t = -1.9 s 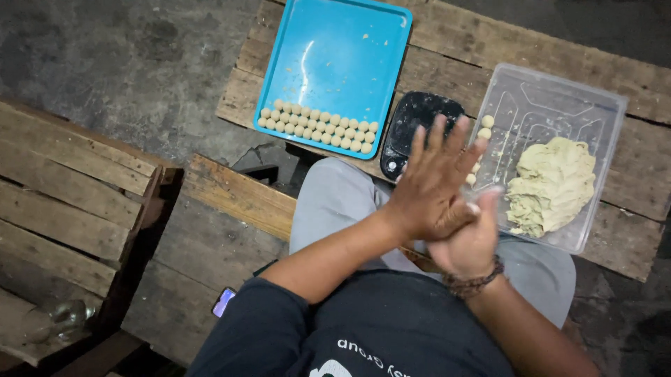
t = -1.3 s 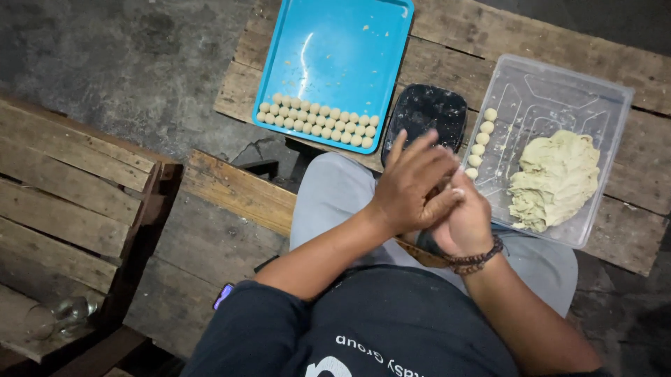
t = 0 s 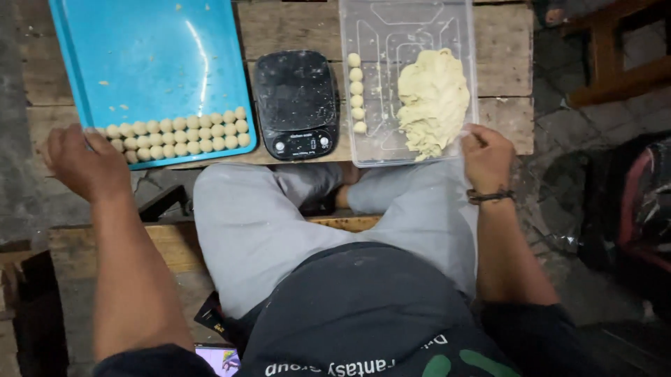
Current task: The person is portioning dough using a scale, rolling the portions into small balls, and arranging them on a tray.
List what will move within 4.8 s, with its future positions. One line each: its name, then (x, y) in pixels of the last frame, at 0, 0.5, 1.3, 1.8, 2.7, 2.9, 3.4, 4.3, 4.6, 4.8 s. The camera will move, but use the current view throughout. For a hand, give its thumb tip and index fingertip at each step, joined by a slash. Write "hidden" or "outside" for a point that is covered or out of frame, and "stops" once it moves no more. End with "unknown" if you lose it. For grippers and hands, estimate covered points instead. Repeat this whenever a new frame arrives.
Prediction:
small pale dough portion: hidden hidden hidden hidden (442, 139) (444, 147) (442, 144) (301, 107) (297, 103) (303, 105)
left hand: (89, 130)/(82, 126) (302, 157)/(300, 149) (364, 204)/(373, 184) stops
right hand: (468, 137)/(467, 128) (431, 148)/(442, 132) (428, 154)/(445, 134) (431, 151)/(440, 134) (435, 140)/(439, 139) (437, 151)/(439, 141) (432, 150)/(441, 139) (306, 110)/(307, 102) (304, 99)/(294, 92) (324, 97)/(315, 76)

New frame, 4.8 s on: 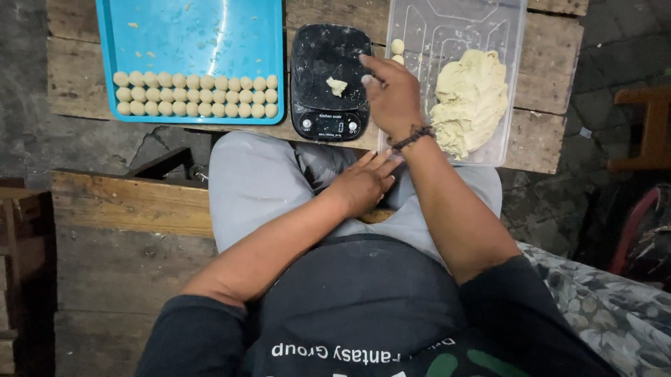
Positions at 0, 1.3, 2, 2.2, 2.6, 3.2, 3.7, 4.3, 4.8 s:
small pale dough portion: (337, 86) (337, 86) (337, 86) (337, 86) (337, 86) (337, 88) (350, 102) hidden hidden
left hand: (383, 193)/(390, 182) (381, 196)/(393, 179) (382, 195)/(392, 179) (380, 196)/(391, 180) (381, 195)/(392, 180) (468, 267)/(470, 247) (465, 321)/(502, 222) (353, 117)/(365, 98) (434, 209)/(447, 131)
right hand: (365, 81)/(360, 58) (370, 95)/(367, 82) (462, 155)/(473, 150) (459, 154)/(471, 152) (464, 151)/(467, 150) (340, 96)/(342, 77) (352, 109)/(356, 96) (365, 164)/(359, 158) (461, 129)/(424, 91)

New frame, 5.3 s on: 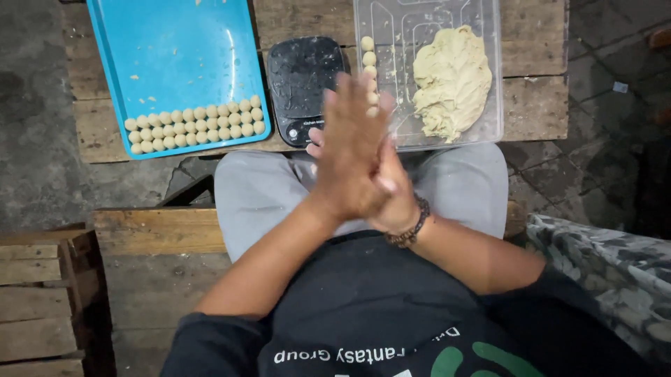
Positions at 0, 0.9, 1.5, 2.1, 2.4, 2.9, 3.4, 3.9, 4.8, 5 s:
small pale dough portion: hidden hidden hidden hidden hidden hidden hidden (361, 142) (256, 90) (255, 90)
left hand: (401, 189)/(395, 107) (407, 193)/(399, 116) (409, 196)/(404, 117) (411, 201)/(404, 123) (389, 175)/(359, 98) (399, 183)/(378, 105) (377, 162)/(351, 87) (365, 146)/(360, 131) (257, 91)/(250, 78) (277, 98)/(265, 82)
right hand: (422, 121)/(351, 95) (411, 130)/(339, 114) (408, 122)/(339, 102) (387, 120)/(345, 91) (425, 170)/(398, 115) (417, 113)/(339, 99) (376, 144)/(345, 114) (384, 111)/(344, 106) (478, 128)/(482, 119) (449, 141)/(462, 122)

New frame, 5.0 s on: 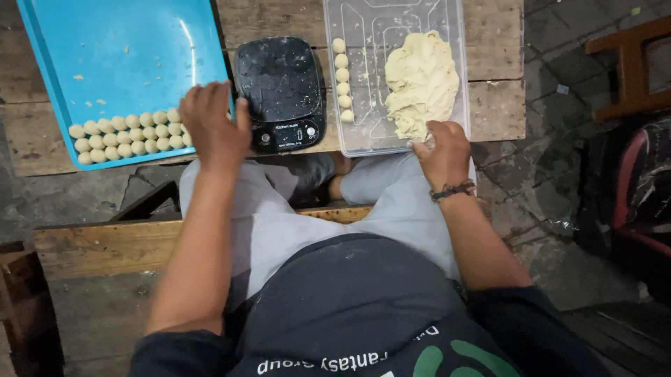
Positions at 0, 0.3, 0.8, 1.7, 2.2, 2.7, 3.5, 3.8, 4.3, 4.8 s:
small pale dough portion: hidden (430, 132) (429, 130) (402, 116) (282, 96) stops
left hand: (244, 102)/(230, 86) (337, 160)/(335, 150) (350, 185)/(357, 160) (350, 188)/(358, 159) (351, 202)/(351, 188) (346, 200)/(342, 195) (343, 201)/(338, 196) stops
right hand: (418, 143)/(430, 124) (421, 135)/(428, 125) (417, 136)/(427, 131) (403, 115)/(406, 105) (288, 92)/(289, 85) (320, 91)/(297, 80) (429, 130)/(437, 123) (431, 137)/(439, 130) (390, 129)/(390, 123) (293, 108)/(284, 86)

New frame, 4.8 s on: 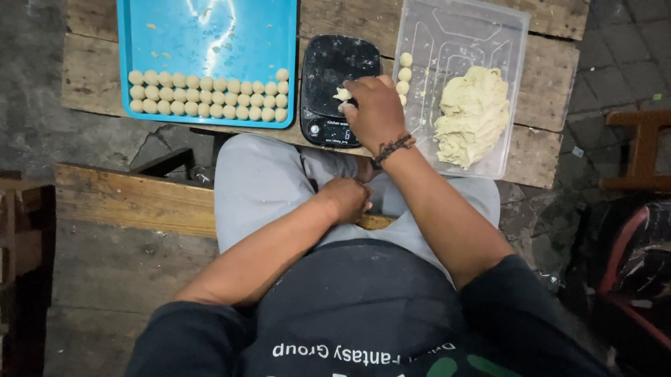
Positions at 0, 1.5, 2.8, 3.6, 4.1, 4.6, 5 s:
left hand: (368, 208)/(362, 202) (446, 215)/(466, 146) (453, 210)/(453, 122) (460, 239)/(480, 162) (441, 188)/(438, 112) (417, 158)/(412, 125) (333, 109)/(329, 98)
right hand: (348, 108)/(346, 85) (427, 166)/(398, 122) (472, 155)/(401, 115) (440, 142)/(409, 124) (449, 163)/(409, 117) (413, 125)/(386, 109) (424, 122)/(401, 113)

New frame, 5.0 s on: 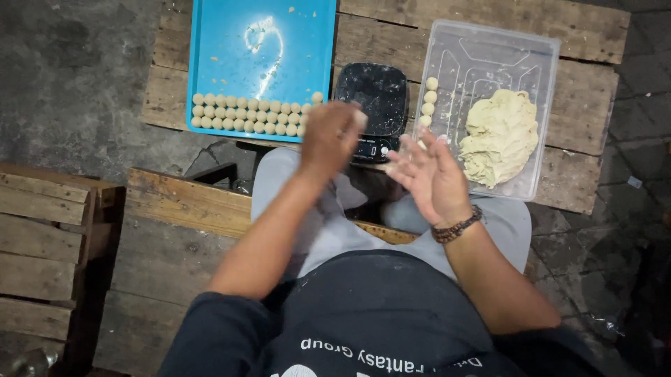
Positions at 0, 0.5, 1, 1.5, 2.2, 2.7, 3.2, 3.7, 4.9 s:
small pale dough portion: (360, 119) (330, 108) (305, 98) stops
small rough dough piece: hidden hidden hidden (495, 179) (497, 183) (452, 143) (374, 111) stops
left hand: (359, 126)/(356, 115) (309, 109)/(308, 103) (348, 131)/(348, 117) (402, 216)/(416, 196) (401, 217)/(415, 196) (401, 217)/(419, 196) (406, 215)/(421, 203) (407, 211)/(408, 213) (394, 209)/(386, 212)
right hand: (443, 138)/(422, 130) (529, 160)/(525, 156) (487, 183)/(504, 172) (488, 183)/(497, 174) (489, 186)/(500, 183) (451, 147)/(456, 140) (376, 113)/(382, 100) (395, 115)/(386, 104) (486, 181)/(501, 173)

